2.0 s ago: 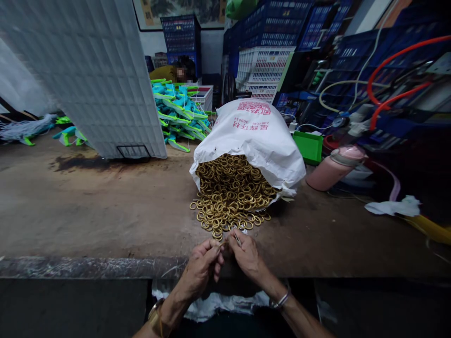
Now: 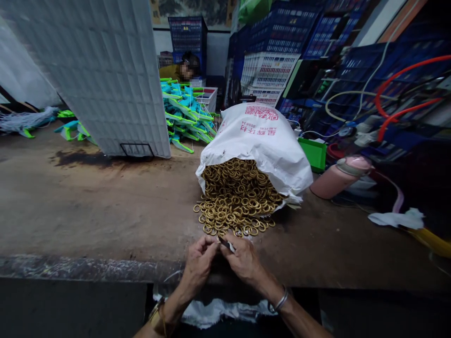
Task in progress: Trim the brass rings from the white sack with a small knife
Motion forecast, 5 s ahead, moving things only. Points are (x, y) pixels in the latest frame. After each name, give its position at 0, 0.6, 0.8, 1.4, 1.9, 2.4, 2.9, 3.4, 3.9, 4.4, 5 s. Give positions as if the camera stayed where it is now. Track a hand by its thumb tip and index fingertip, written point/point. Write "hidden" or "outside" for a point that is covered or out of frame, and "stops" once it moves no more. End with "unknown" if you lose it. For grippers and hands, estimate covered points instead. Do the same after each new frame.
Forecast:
small knife: (226, 244) (234, 238) (235, 235) (233, 243) (223, 252) (247, 233) (239, 230) (240, 239) (236, 237) (235, 239) (244, 239)
brass ring: (218, 243) (222, 243) (221, 245) (222, 247) (215, 249) (223, 254) (208, 273) hidden hidden hidden hidden
brass ring: hidden hidden hidden hidden hidden (240, 242) (238, 242) (226, 244) (226, 250) stops
left hand: (220, 242)/(218, 246) (221, 245)/(219, 255) (220, 244)/(218, 256) (220, 246)/(220, 261) (219, 246)/(217, 256) (220, 253)/(221, 262) (217, 250)/(218, 252) (225, 250)/(221, 242) (225, 256)/(230, 248) (226, 251)/(229, 258) (223, 246)/(222, 254)
right hand: (222, 245)/(222, 250) (223, 241)/(228, 249) (223, 240)/(227, 248) (224, 238)/(225, 248) (235, 259)/(224, 250) (252, 240)/(247, 237) (240, 234)/(242, 233) (233, 242)/(234, 244) (227, 248)/(228, 250) (225, 241)/(228, 251) (233, 238)/(233, 248)

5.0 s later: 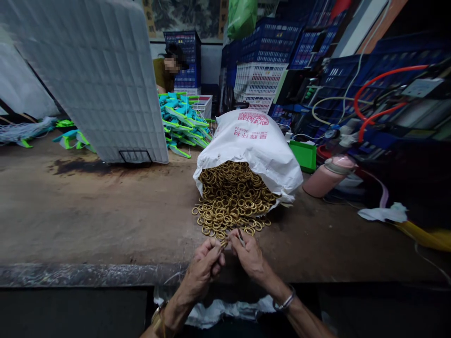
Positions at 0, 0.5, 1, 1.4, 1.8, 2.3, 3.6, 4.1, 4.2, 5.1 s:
small knife: (241, 238) (225, 251) (239, 236) (239, 236) (235, 239) (233, 244) hidden (236, 240) (236, 239) (226, 250)
brass ring: hidden hidden (237, 242) (225, 249) (222, 251) (220, 257) (222, 256) (223, 249) (223, 249) (221, 246)
left hand: (221, 244)/(220, 253) (220, 248)/(219, 253) (224, 253)/(222, 261) (222, 252)/(222, 262) (218, 245)/(220, 258) (222, 250)/(218, 251) (223, 248)/(222, 256) (221, 245)/(222, 254) (222, 245)/(222, 254) (219, 244)/(217, 252)
right hand: (231, 237)/(231, 247) (238, 257)/(227, 249) (240, 240)/(237, 244) (226, 238)/(226, 250) (224, 241)/(225, 255) (223, 244)/(226, 252) unknown

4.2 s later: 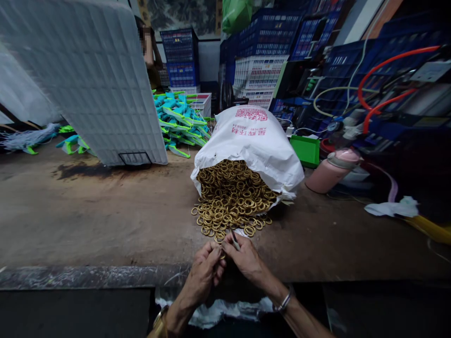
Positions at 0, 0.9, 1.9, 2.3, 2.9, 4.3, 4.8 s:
small knife: (235, 239) (226, 250) (238, 238) (237, 237) (240, 238) (255, 248) (243, 250)
brass ring: (221, 250) (219, 247) (209, 260) (210, 269) (218, 271) hidden hidden
brass ring: hidden hidden hidden hidden hidden (243, 247) (240, 259)
left hand: (219, 246)/(220, 255) (217, 244)/(216, 252) (210, 244)/(215, 248) (213, 252)/(213, 258) (227, 256)/(223, 254) (241, 246)/(240, 258) (244, 259)/(241, 273)
right hand: (223, 242)/(226, 249) (233, 257)/(222, 250) (244, 241)/(241, 235) (250, 244)/(242, 239) (243, 241)/(243, 237) (249, 246)/(246, 252) (259, 258)/(251, 249)

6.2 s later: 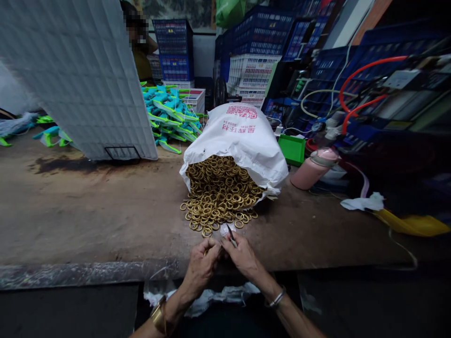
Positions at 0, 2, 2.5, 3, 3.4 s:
small knife: (231, 235) (236, 229) (231, 231) (227, 233) (222, 243)
brass ring: hidden (228, 236) (222, 239) (215, 242) (212, 243)
right hand: (223, 239)/(227, 247) (235, 231)/(232, 230) unknown

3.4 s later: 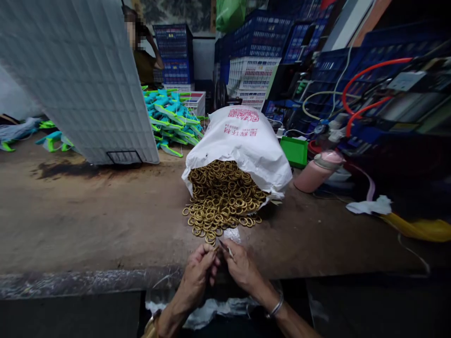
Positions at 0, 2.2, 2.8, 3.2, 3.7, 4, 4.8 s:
small knife: (226, 249) hidden (232, 236) (228, 245) (222, 254) (220, 254) (242, 227)
brass ring: (216, 250) hidden (220, 247) (216, 249) (213, 251) (211, 253) (212, 260)

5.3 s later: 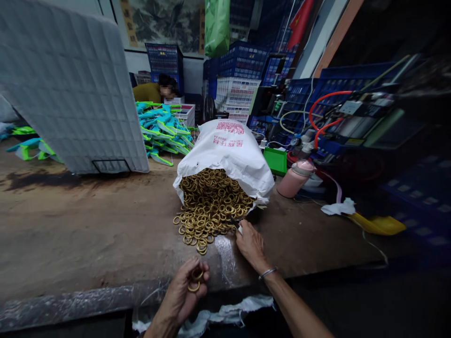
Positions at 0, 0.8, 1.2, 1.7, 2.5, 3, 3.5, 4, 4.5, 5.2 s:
small knife: (237, 225) (218, 247) (217, 258) (210, 264) (240, 229) (241, 224) (215, 258) (214, 254) (208, 263) (235, 233)
brass ring: hidden (206, 259) (204, 259) (201, 260) (204, 267) (196, 282) hidden hidden hidden hidden
brass ring: hidden hidden hidden hidden hidden hidden (202, 258) (202, 259) (199, 261) (207, 266)
left hand: (200, 259)/(201, 265) (204, 258)/(205, 267) (203, 259)/(201, 273) (200, 258)/(200, 266) (204, 261)/(210, 273) (201, 259)/(201, 266) (203, 257)/(202, 265) (202, 259)/(201, 270) (203, 258)/(203, 267) (204, 267)/(205, 276)
right hand: (240, 231)/(238, 229) (209, 251)/(212, 266) (207, 254)/(211, 265) (218, 270)/(207, 263) (242, 233)/(242, 229) (242, 231)/(242, 229) (207, 256)/(208, 260) (205, 254)/(207, 261) (217, 271)/(208, 266) (243, 239)/(238, 233)

